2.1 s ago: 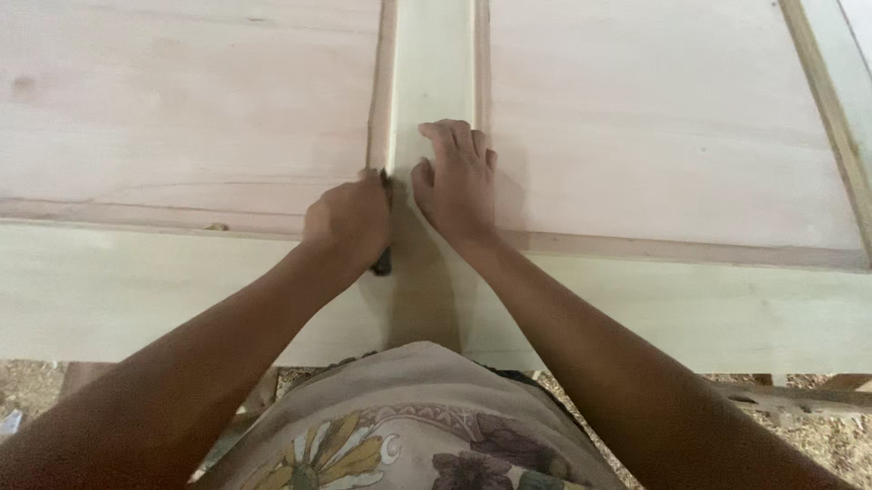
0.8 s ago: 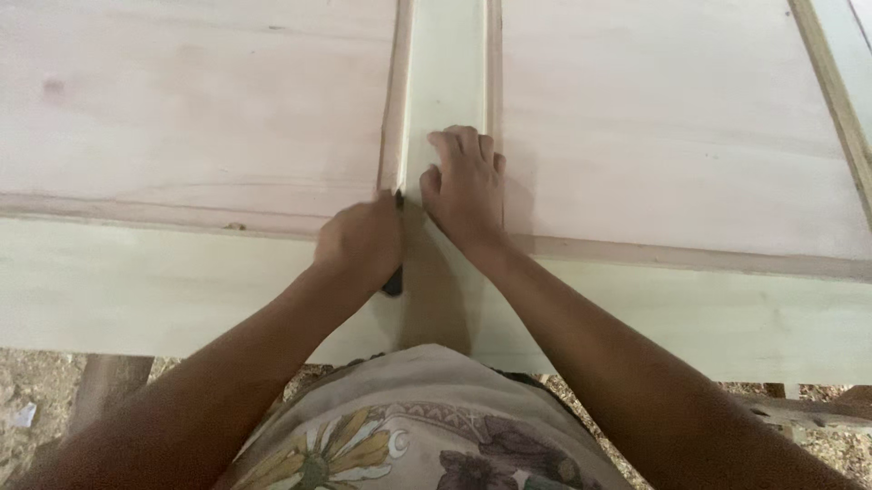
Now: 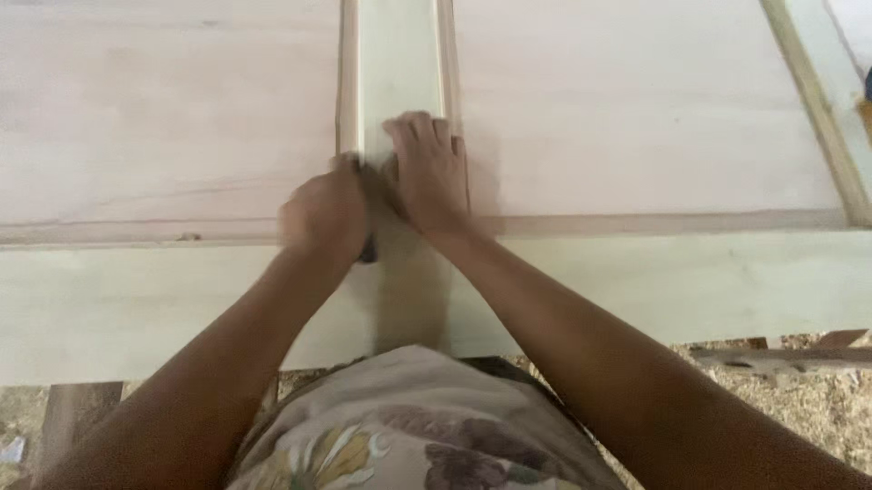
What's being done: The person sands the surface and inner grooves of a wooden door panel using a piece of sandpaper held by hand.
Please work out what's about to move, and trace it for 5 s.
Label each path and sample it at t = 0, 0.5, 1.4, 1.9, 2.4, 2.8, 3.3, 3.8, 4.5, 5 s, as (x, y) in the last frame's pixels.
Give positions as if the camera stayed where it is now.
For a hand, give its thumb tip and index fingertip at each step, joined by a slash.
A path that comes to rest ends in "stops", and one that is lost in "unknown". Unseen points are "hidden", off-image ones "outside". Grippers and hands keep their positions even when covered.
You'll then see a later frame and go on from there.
folded black sandpaper: (365, 211) (351, 217) (359, 192) (375, 164) (356, 178) (380, 174) (366, 169) (325, 163) (327, 169) (340, 160)
left hand: (350, 164)/(349, 174) (345, 181)/(333, 194) (344, 158)/(338, 163) (372, 131)/(358, 139) (335, 131)/(345, 173) (378, 140)/(363, 158) (367, 137)/(360, 175) (325, 158)/(337, 188) (242, 185)/(192, 146) (252, 189)/(207, 146)
right hand: (395, 160)/(390, 129) (397, 157)/(390, 128) (397, 159)/(394, 128) (391, 165)/(402, 108) (375, 153)/(402, 103) (387, 161)/(402, 119) (368, 159)/(370, 115) (369, 175)/(337, 116) (350, 179)/(344, 184) (376, 178)/(342, 195)

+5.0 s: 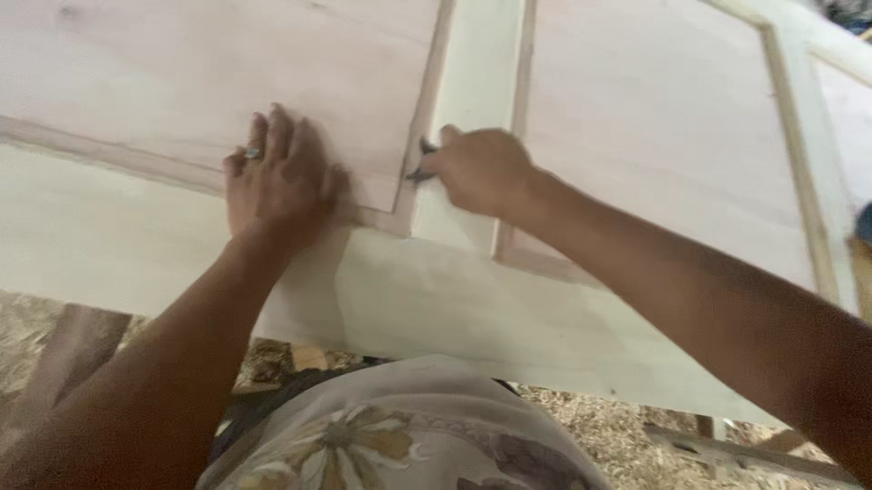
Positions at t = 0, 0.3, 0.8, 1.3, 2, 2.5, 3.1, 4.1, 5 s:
folded black sandpaper: (425, 161) (434, 143) (408, 199) (428, 153) (461, 145) (468, 156) (452, 116) (451, 150) (424, 198)
left hand: (336, 169)/(300, 120) (338, 171)/(301, 121) (337, 171)/(301, 120) (338, 175)/(307, 127) (356, 201)/(373, 165) (420, 212)/(421, 204) (415, 203)/(418, 202) (423, 206)/(418, 206) (291, 167)/(291, 155)
right hand: (456, 185)/(416, 193) (456, 173)/(415, 180) (450, 185)/(414, 199) (457, 168)/(426, 163) (464, 171)/(463, 160) (466, 186)/(473, 175) (434, 141)/(461, 101) (437, 177)/(467, 133) (433, 233)/(436, 178)

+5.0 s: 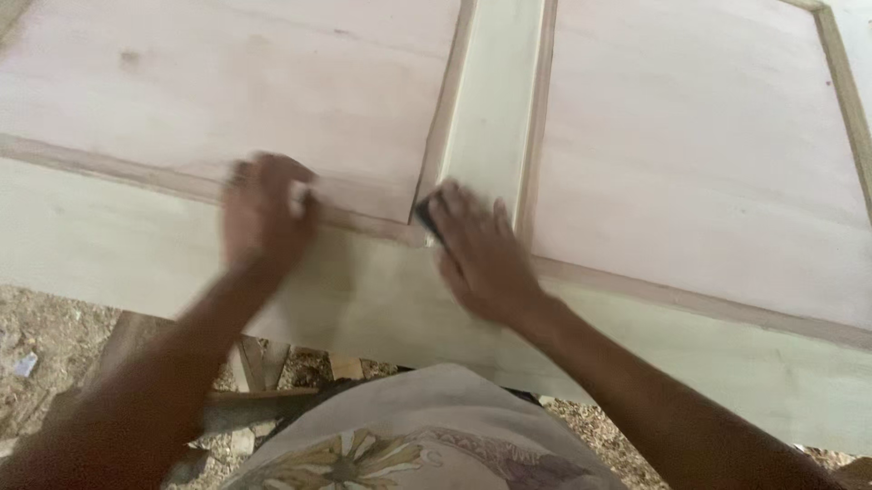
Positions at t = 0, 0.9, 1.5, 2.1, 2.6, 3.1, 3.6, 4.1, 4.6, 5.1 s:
folded black sandpaper: (431, 215) (335, 247) (367, 141) (332, 165) (371, 185) (384, 223) (323, 218) (296, 214) stops
left hand: (306, 188)/(304, 178) (240, 193)/(213, 143) (217, 171)/(215, 152) (329, 142)/(345, 160) (306, 163)/(292, 159) (225, 188)/(193, 162) (224, 195)/(195, 162) stops
right hand: (440, 249)/(443, 194) (363, 269)/(338, 232) (381, 170)/(375, 145) (349, 197)/(347, 156) (385, 201)/(393, 184) (391, 245)/(395, 218) (334, 226)/(340, 217) (311, 215)/(312, 204) stops

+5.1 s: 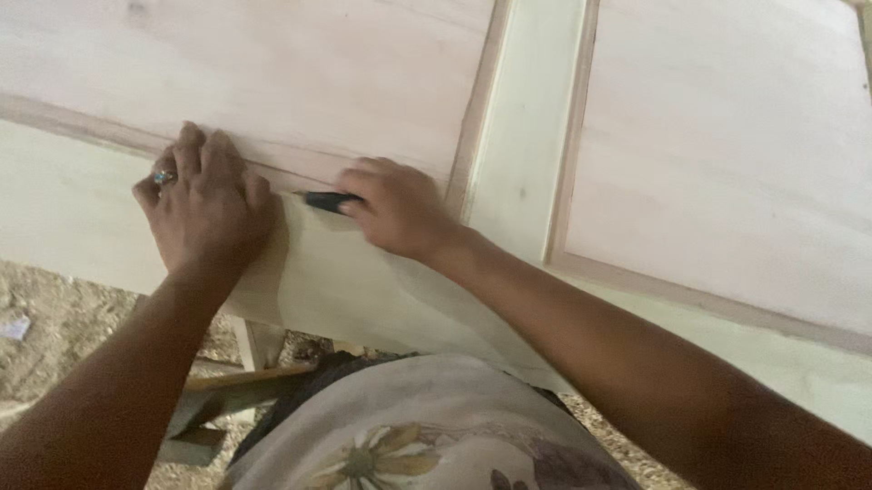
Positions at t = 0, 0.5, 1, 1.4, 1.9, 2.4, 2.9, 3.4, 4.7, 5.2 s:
folded black sandpaper: (331, 201) (334, 202) (404, 222) (346, 200) (284, 186) (323, 198) (356, 208) (392, 219) (432, 213) (444, 229)
left hand: (248, 181)/(217, 140) (248, 177)/(228, 142) (243, 174)/(223, 143) (250, 177)/(237, 153) (246, 175)/(234, 144) (243, 175)/(239, 158) (240, 175)/(232, 154) (248, 175)/(228, 146) (252, 172)/(218, 127) (291, 170)/(245, 116)
right hand: (346, 212)/(348, 198) (344, 210)/(348, 197) (415, 231)/(415, 220) (359, 208)/(360, 193) (304, 189)/(295, 176) (341, 204)/(346, 195) (374, 213)/(367, 202) (408, 224)/(404, 214) (435, 235)/(443, 213) (460, 197)/(473, 197)

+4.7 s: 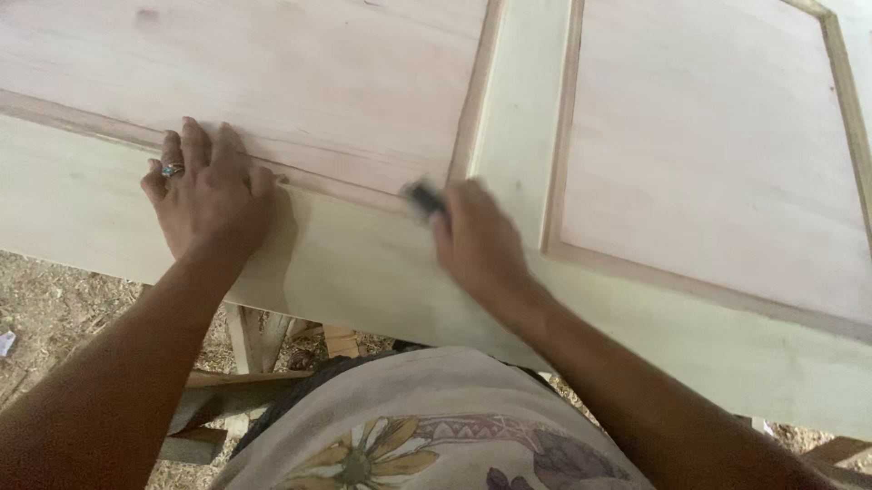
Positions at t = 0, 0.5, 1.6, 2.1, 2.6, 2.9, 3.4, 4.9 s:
folded black sandpaper: (426, 201) (438, 221) (461, 171) (492, 158) (506, 134) (490, 150) (472, 142) (403, 207)
left hand: (253, 168)/(219, 127) (291, 166)/(245, 115) (409, 192)/(385, 137) (405, 192)/(380, 135) (417, 192)/(390, 137) (422, 196)/(396, 140) (416, 195)/(390, 138) (342, 171)/(326, 133)
right hand: (429, 222)/(436, 202) (452, 189)/(464, 189) (466, 188)/(471, 172) (502, 144)/(507, 147) (515, 138)/(521, 125) (498, 138)/(504, 118) (471, 149)/(480, 138) (409, 210)/(415, 200)

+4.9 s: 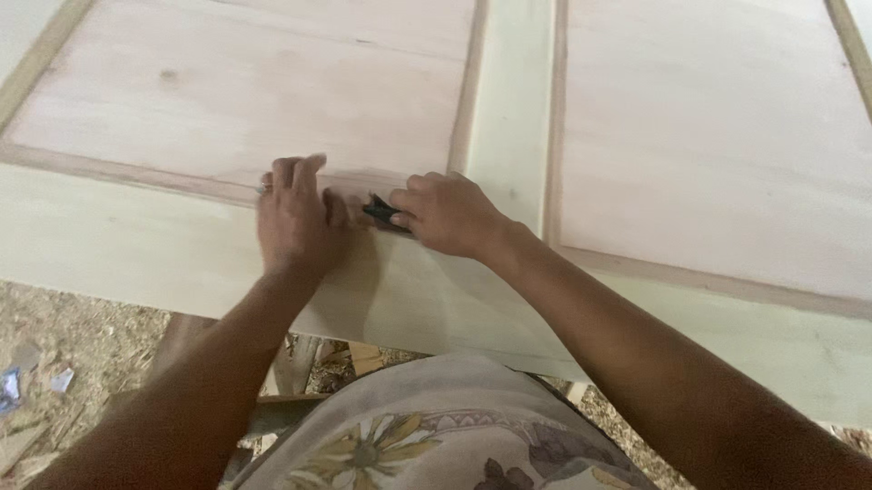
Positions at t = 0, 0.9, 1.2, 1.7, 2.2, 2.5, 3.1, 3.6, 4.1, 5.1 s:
folded black sandpaper: (386, 215) (374, 215) (376, 214) (378, 214) (378, 214) (365, 213) (368, 169) (367, 176) (369, 174) (300, 204)
left hand: (328, 187)/(311, 154) (329, 211)/(292, 199) (326, 216)/(282, 200) (300, 184)/(276, 198) (319, 185)/(268, 188) (304, 192)/(278, 198) (320, 210)/(302, 206) (349, 200)/(321, 188) (364, 201)/(340, 196) (195, 206)/(173, 188)
right hand: (391, 217)/(398, 208) (384, 221)/(394, 213) (386, 219)/(396, 209) (389, 217)/(396, 209) (387, 217)/(398, 210) (373, 217)/(386, 209) (373, 177)/(391, 182) (371, 179)/(389, 182) (373, 180)/(389, 183) (313, 204)/(308, 197)

